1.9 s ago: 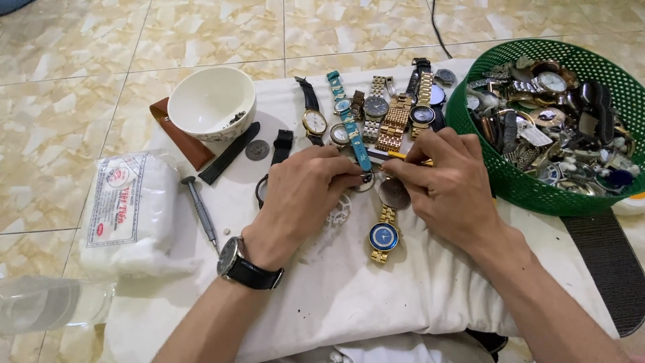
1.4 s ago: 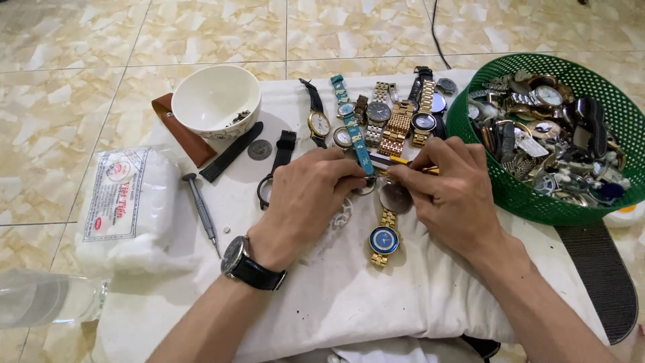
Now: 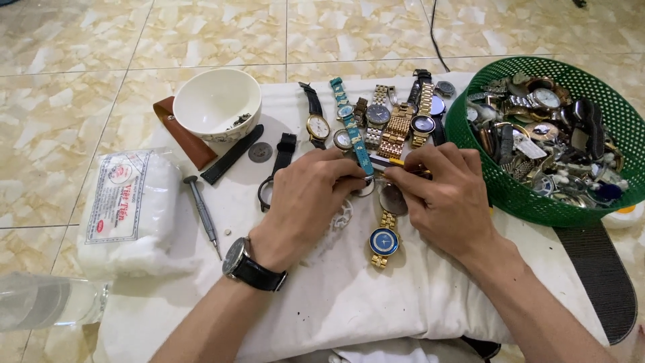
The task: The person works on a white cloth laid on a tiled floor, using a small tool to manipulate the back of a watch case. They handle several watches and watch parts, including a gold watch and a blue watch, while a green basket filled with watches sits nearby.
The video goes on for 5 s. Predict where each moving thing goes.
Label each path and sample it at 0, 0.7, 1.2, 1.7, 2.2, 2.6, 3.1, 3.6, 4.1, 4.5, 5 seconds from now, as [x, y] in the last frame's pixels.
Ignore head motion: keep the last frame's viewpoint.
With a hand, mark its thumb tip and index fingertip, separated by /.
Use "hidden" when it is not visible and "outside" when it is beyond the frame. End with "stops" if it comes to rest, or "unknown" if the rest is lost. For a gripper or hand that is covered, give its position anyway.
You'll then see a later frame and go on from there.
left hand: [357, 182]/[359, 178] [353, 179]/[354, 180] [354, 177]/[356, 175] [352, 179]/[356, 177] [352, 178]/[357, 176] [354, 168]/[350, 181] stops

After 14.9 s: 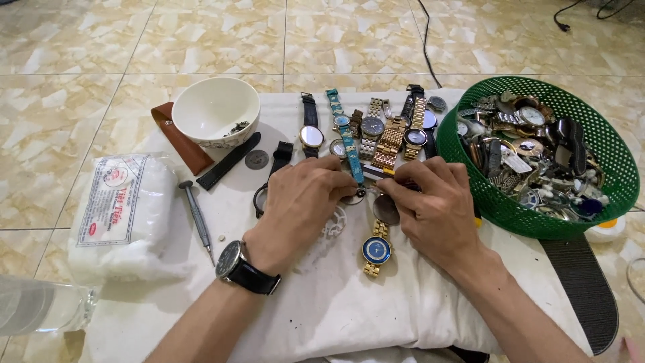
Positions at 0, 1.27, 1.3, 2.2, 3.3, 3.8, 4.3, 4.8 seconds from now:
left hand: [348, 171]/[342, 192] [361, 180]/[356, 183] [360, 179]/[356, 184] [357, 176]/[355, 184] [350, 175]/[365, 187] stops

